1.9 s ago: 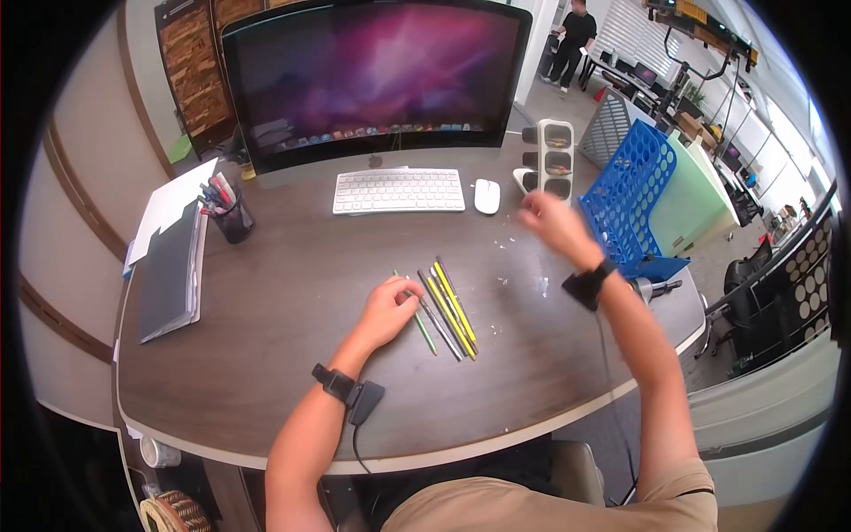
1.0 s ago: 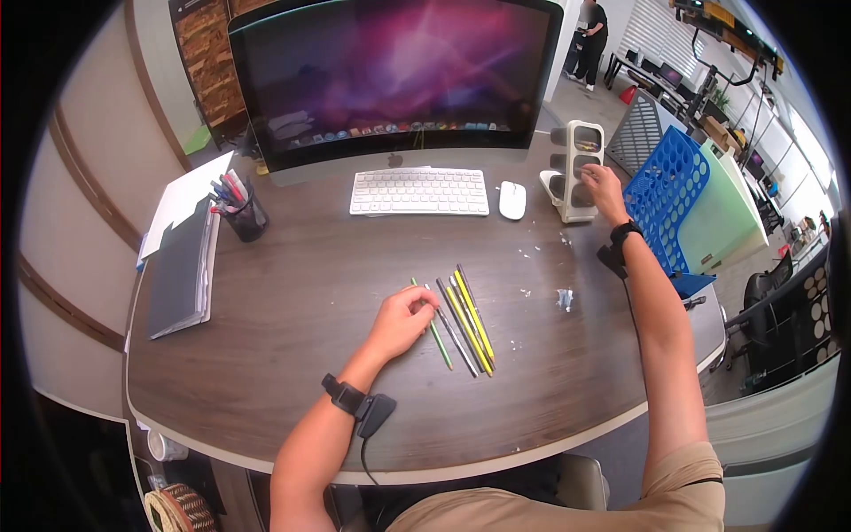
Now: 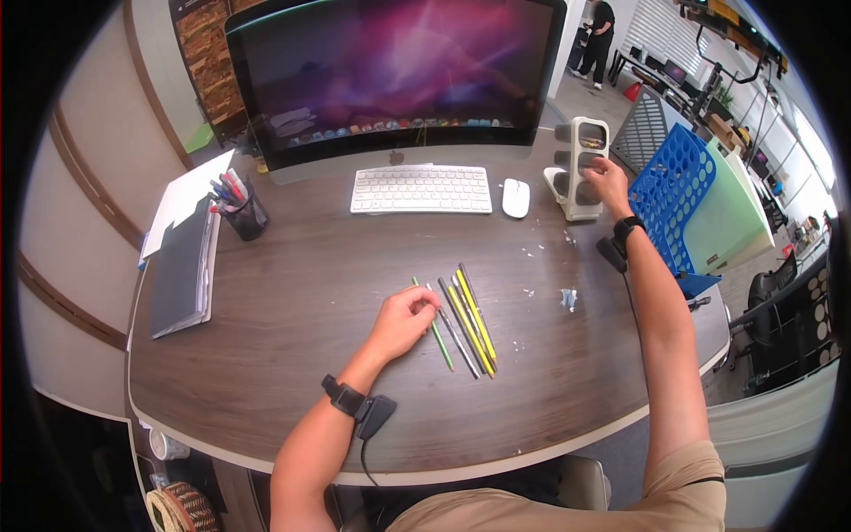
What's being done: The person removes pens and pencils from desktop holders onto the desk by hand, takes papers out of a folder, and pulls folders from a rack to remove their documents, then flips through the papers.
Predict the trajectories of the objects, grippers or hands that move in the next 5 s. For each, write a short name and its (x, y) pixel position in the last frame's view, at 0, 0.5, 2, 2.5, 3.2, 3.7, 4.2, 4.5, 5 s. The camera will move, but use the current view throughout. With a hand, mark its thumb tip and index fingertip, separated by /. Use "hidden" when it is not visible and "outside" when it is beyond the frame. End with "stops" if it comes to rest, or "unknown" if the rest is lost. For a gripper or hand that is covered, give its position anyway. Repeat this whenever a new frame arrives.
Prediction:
bunch of wooden pencils: (588, 165) (600, 167) (493, 317) (493, 317) (491, 313) (495, 315) (500, 302) stops
right hand: (589, 169)/(593, 159) (617, 171)/(618, 160) (597, 174)/(601, 169) (589, 250)/(591, 249) (450, 350)/(453, 336) (510, 294)/(509, 282) (589, 148)/(606, 132) (580, 139)/(582, 133) (624, 143)/(623, 134)

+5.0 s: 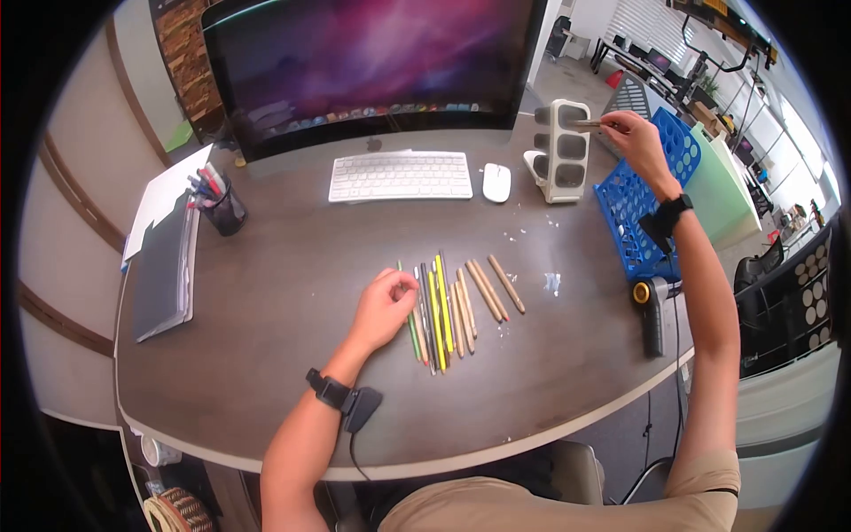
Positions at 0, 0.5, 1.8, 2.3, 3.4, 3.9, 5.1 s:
black mesh pen cup: (225, 214) (225, 214) (225, 214) (225, 214) (339, 307) (468, 346) (475, 352)
bunch of wooden pencils: (589, 125) (445, 314) (450, 301) (465, 294) stops
bunch of assorted pens: (207, 189) (207, 189) (207, 189) (207, 189) (310, 260) (458, 292) (338, 303)
left hand: (411, 291)/(413, 289) (411, 293)/(415, 291) (405, 292)/(401, 275) (417, 299)/(412, 286) (313, 302)/(311, 290) (415, 310)/(402, 283) (341, 260)/(342, 266)
right hand: (607, 125)/(606, 117) (466, 336)/(461, 320) (447, 321)/(441, 310) (447, 320)/(439, 310) (447, 326)/(442, 284) (475, 365)/(447, 291) (467, 335)/(447, 342)

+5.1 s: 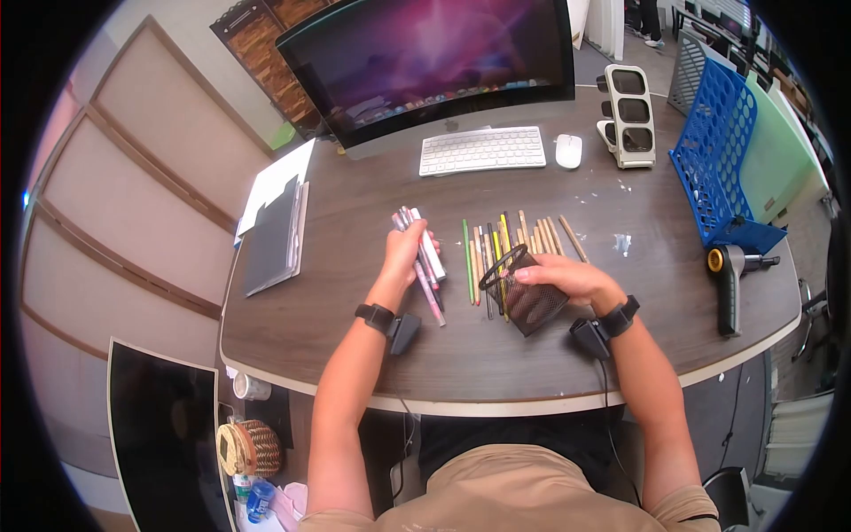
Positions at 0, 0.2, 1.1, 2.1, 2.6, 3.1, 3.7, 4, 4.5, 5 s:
black mesh pen cup: (527, 293) (527, 287) (379, 208) (339, 181) stops
bunch of assorted pens: (423, 257) (440, 263) (438, 257) (438, 257) (438, 257) (436, 249) (431, 256) (433, 246) (432, 259) (432, 259)
left hand: (424, 219)/(426, 225) (439, 226)/(428, 218) (375, 221)/(360, 214) (447, 322)/(442, 312) (418, 273)/(416, 262) (453, 280)/(443, 244) (439, 310)/(439, 286) (453, 274)/(448, 251) (303, 261)/(285, 238) (280, 278)/(274, 268)
right hand: (517, 273)/(506, 285) (518, 269)/(505, 272) (529, 238)/(529, 207) (509, 270)/(502, 259) (512, 265)/(505, 256) (510, 272)/(503, 263) (508, 274)/(501, 263) (507, 276)/(500, 266) stops

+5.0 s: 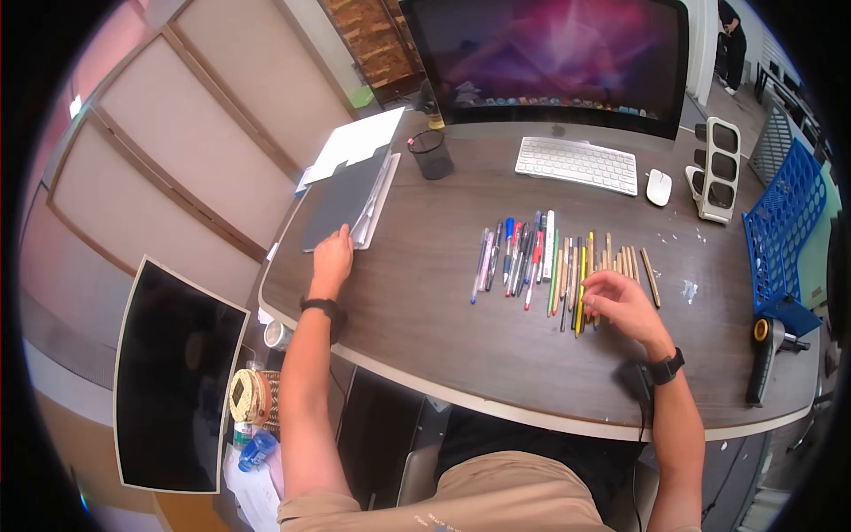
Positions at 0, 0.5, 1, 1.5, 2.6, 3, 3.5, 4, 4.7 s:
gray clipboard folder: (346, 203) (363, 289) (345, 303) (313, 310) (428, 342) (426, 333) (422, 328) stops
paper stack with pink drawing: (376, 202) (408, 297) (383, 307) (368, 311) (507, 332) (507, 327) (503, 330) (533, 346) (576, 275)
left hand: (349, 236)/(344, 225) (370, 344)/(363, 325) (327, 329)/(321, 318) (307, 340)/(319, 334) (405, 393)/(430, 388) (438, 347)/(441, 336) (485, 235)/(488, 231) (466, 231)/(473, 223) (309, 326)/(322, 337)
right hand: (589, 297)/(584, 286) (575, 307)/(570, 294) (444, 338)/(447, 306) (404, 306)/(413, 309) (557, 343)/(561, 312) (563, 323)/(563, 301) (539, 345)/(544, 324) (581, 370)/(582, 341) (619, 320)/(615, 295)

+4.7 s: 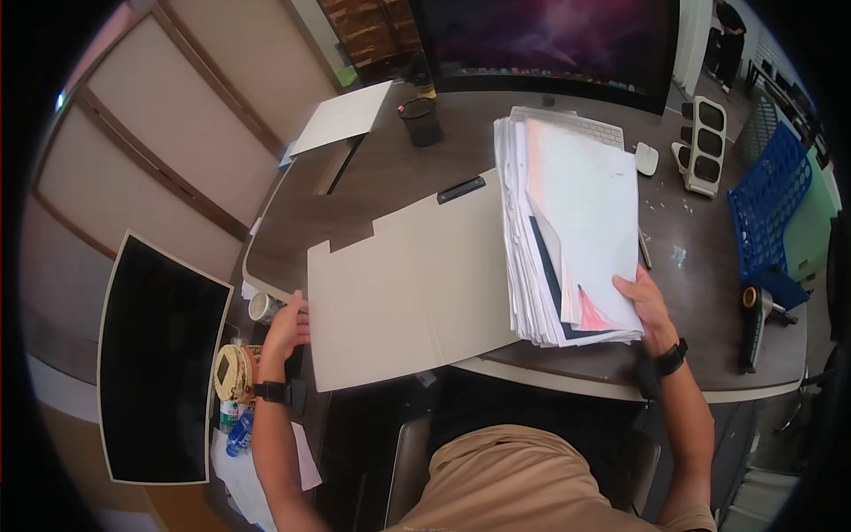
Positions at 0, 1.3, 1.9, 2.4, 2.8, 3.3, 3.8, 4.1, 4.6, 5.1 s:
gray clipboard folder: (415, 286) (457, 217) (347, 192) (347, 192) (347, 192) (347, 192) (347, 192) (347, 192) (338, 192) (329, 184)
paper stack with pink drawing: (572, 229) (583, 237) (571, 244) (577, 235) (576, 221) (591, 249) (586, 223) (639, 256) (640, 256) (649, 247)
papers with car photo: hidden hidden hidden hidden hidden hidden (493, 199) (487, 222) stops
left hand: (297, 292)/(310, 305) (389, 223)/(392, 211) (309, 146)/(305, 144) (512, 224)/(527, 232) (497, 203)/(512, 212) (491, 225)/(505, 223) (502, 223)/(497, 193) (448, 210)/(450, 208) (360, 213)/(346, 200) (420, 189)/(409, 179)
right hand: (615, 276)/(608, 253) (613, 289)/(602, 270) (609, 287)/(601, 266) (611, 284)/(604, 268) (623, 272)/(612, 268) (642, 285)/(636, 277) (638, 265)/(637, 245) (678, 277)/(673, 271) (678, 281)/(674, 272) (687, 279)/(683, 267)

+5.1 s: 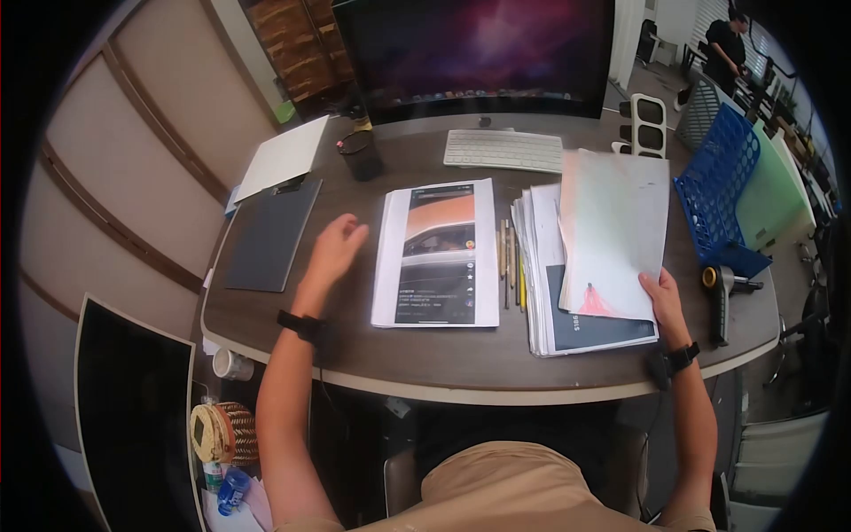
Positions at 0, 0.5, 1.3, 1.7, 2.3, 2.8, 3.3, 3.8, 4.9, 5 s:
paper stack with pink drawing: (600, 250) (609, 264) (619, 260) (653, 260) (666, 263) stops
stack of printed text papers: hidden hidden (542, 256) (549, 268) (506, 260) (520, 268) stops
light green folder: (770, 198) (770, 198) (770, 198) (770, 198) (770, 198) (770, 198) (772, 195) (799, 155) (560, 304) (558, 304)
left hand: (365, 229)/(352, 219) (473, 254)/(461, 235) (539, 244)/(545, 235) (504, 234)/(510, 221) (435, 237)/(435, 225) (413, 243)/(412, 222) (458, 317)/(461, 305) (457, 321)/(458, 308) (469, 357)/(469, 325) (461, 356)/(464, 324)
right hand: (642, 274)/(637, 264) (651, 284)/(645, 272) (645, 290)/(643, 268) (687, 274)/(689, 252) (565, 345)/(560, 307) (667, 280)/(669, 251) (768, 212)/(778, 215) (814, 189)/(815, 188) (625, 255)/(595, 251) (623, 253)/(591, 250)

